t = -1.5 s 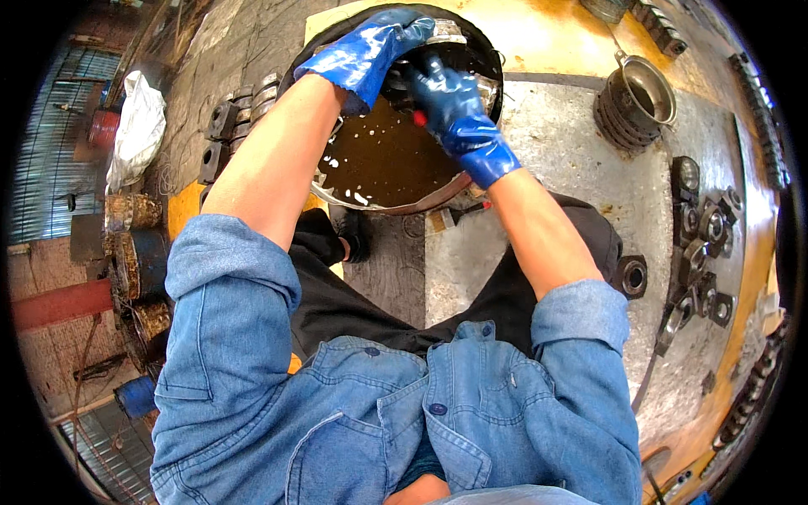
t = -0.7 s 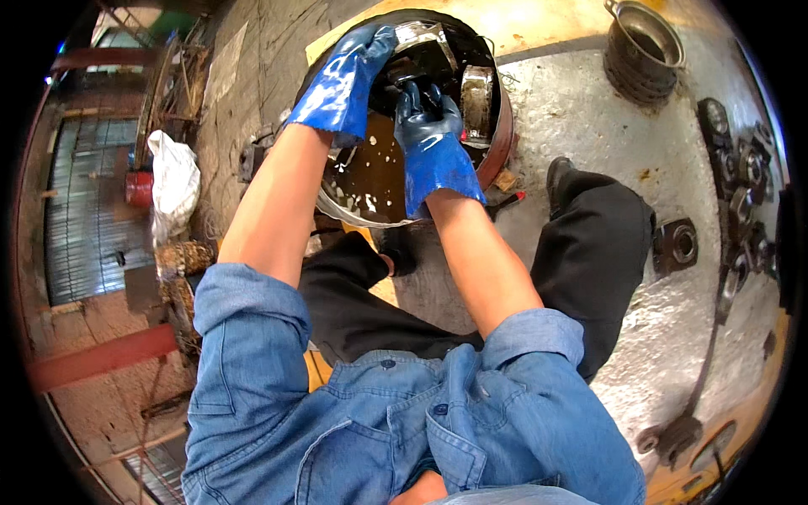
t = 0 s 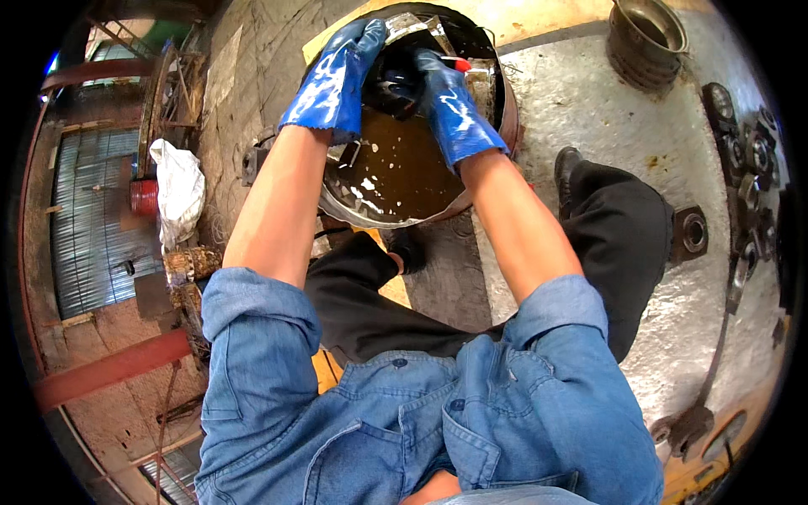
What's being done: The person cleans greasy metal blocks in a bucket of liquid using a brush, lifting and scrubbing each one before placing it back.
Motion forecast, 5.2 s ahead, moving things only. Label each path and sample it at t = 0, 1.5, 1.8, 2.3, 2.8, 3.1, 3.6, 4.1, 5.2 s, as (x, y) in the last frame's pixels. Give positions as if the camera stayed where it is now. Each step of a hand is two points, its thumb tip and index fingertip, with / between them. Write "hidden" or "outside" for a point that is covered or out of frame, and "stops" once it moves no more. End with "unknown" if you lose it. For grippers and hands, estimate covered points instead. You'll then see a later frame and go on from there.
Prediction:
black brush with red-tipped handle: (436, 62) (413, 153) (412, 138) (415, 110) (418, 74) (447, 71) (456, 83) (427, 77) (440, 67)
left hand: (387, 48)/(379, 27) (392, 73)/(383, 39) (392, 75)/(383, 33) (392, 88)/(387, 24) (390, 25)/(389, 26) (387, 26)/(386, 28) (393, 55)/(378, 24) (391, 63)/(375, 21) (395, 39)/(389, 28)
right hand: (413, 52)/(405, 47) (427, 169)/(418, 158) (422, 137)/(396, 124) (422, 101)/(393, 90) (403, 72)/(405, 60) (408, 60)/(413, 53) (445, 65)/(438, 67) (450, 67)/(435, 57) (435, 58)/(443, 49)

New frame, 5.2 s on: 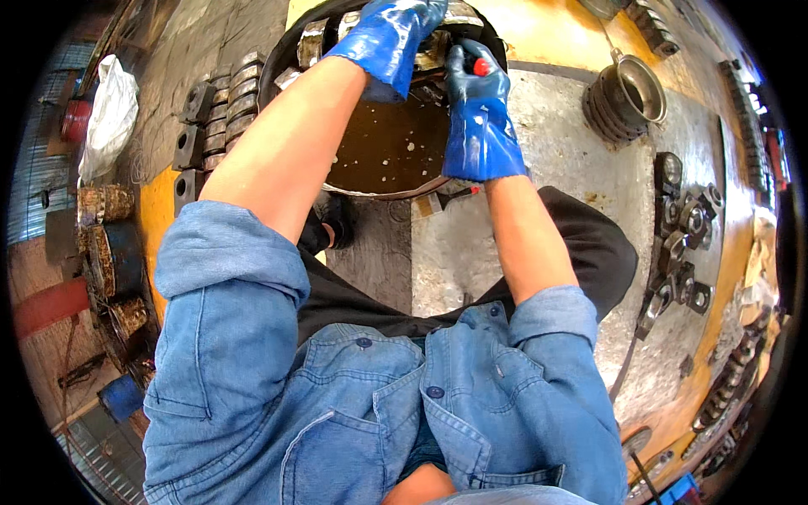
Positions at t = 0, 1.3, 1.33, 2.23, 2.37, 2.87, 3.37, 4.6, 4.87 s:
black brush with red-tipped handle: (457, 58) (451, 55) (455, 55) (419, 97) (401, 120) (424, 109) (460, 72) (428, 54) (453, 62)
left hand: (443, 17)/(437, 6) (440, 7)/outside (439, 7)/outside (434, 20)/(426, 0) (459, 10)/(446, 2) outside/(447, 8) (447, 25)/outside (443, 11)/outside outside/(432, 1)
right hand: (459, 49)/(466, 44) (454, 45)/(456, 40) (455, 45)/(456, 41) (420, 98)/(416, 84) (405, 133)/(403, 126) (421, 109)/(418, 100) (455, 41)/(444, 34) (416, 66)/(416, 41) (452, 55)/(460, 41)

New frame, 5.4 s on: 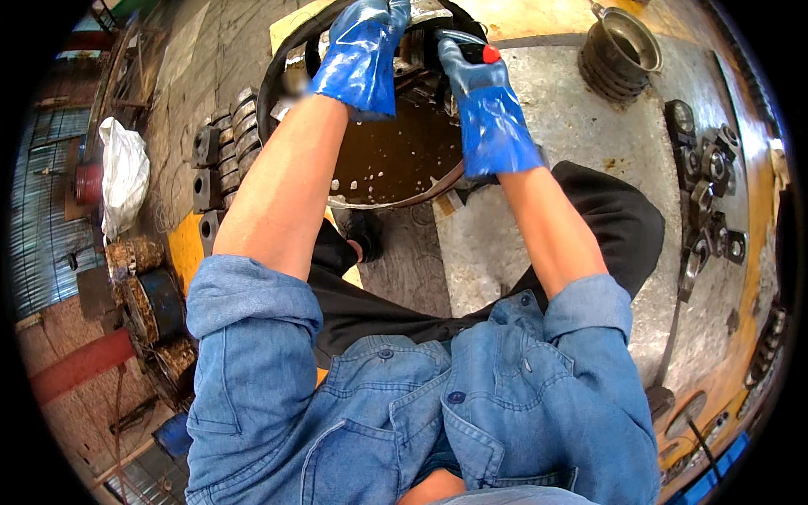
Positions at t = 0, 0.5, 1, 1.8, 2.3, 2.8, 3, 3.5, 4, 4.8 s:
black brush with red-tipped handle: (452, 47) (433, 54) (433, 47) (407, 57) (420, 55) (494, 76) (463, 85) (419, 120) (392, 136) (391, 131)
left hand: outside outside outside outside/(405, 0) outside outside/(393, 2) outside/(392, 1) outside outside/(391, 0) (392, 88)/outside
right hand: (435, 52)/(436, 39) (428, 48)/(433, 33) (422, 43)/(433, 36) (427, 71)/(402, 51) (429, 67)/(413, 58) (477, 83)/(472, 74) (451, 98)/(448, 90) (413, 114)/(412, 110) (402, 159)/(394, 151) (387, 132)/(377, 110)

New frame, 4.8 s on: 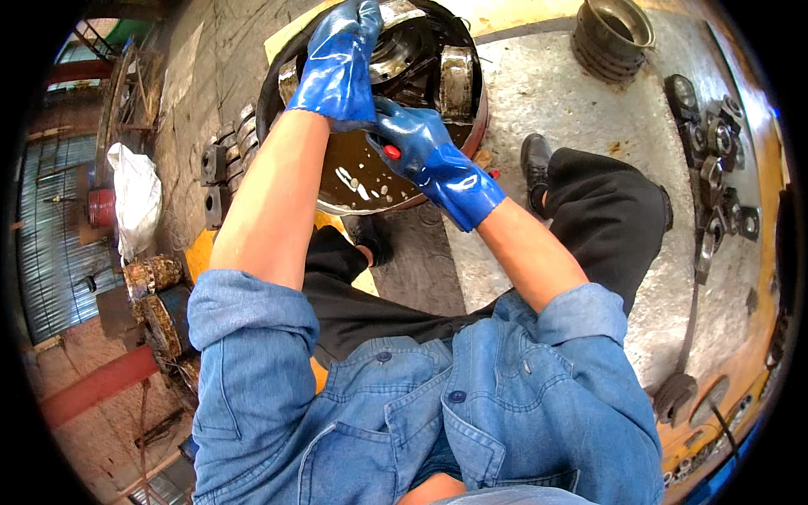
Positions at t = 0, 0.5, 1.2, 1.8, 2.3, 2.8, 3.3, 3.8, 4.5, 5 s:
black brush with red-tipped handle: (380, 136) (385, 133) (392, 113) (447, 62) (427, 60) (428, 72) (382, 61) (383, 60) (411, 57) (430, 48)
greasy metal block with round bore: (394, 40) (397, 40) (404, 43) (413, 48) (412, 48) (403, 41) (388, 36) (382, 36) (386, 39) (393, 32)
left hand: (375, 95)/outside (380, 72)/(380, 4) (399, 41)/(395, 8) (414, 28)/(397, 13) (419, 36)/(395, 15) (378, 37)/(387, 4) outside/(379, 11) (379, 6)/(356, 10) (375, 8)/(358, 7) (377, 28)/(377, 3)
right hand: (377, 138)/(364, 117) (387, 141)/(369, 123) (394, 129)/(388, 111) (453, 77)/(447, 68) (439, 68)/(432, 60) (437, 71)/(431, 63) (410, 59)/(396, 47) (411, 51)/(397, 42) (402, 50)/(400, 38) (423, 46)/(421, 36)

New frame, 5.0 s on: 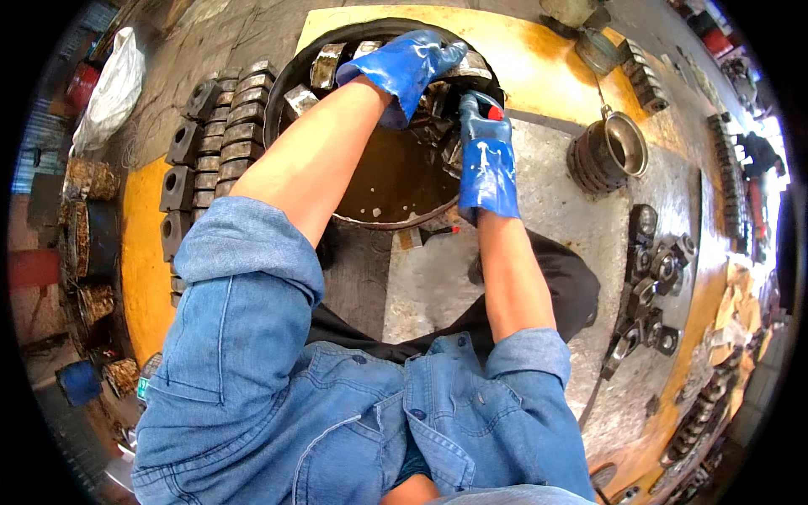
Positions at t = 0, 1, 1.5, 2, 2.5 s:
black brush with red-tipped handle: (472, 106) (450, 116) (447, 102) (455, 106) (471, 102)
left hand: (449, 69)/(459, 48) (461, 55)/(447, 51) (458, 50)/(449, 44) (432, 68)/(452, 44) (453, 55)/(450, 42)
right hand: (468, 101)/(470, 92) (455, 122)/(444, 102) (449, 108)/(437, 98) (458, 113)/(451, 103) (466, 102)/(463, 92)

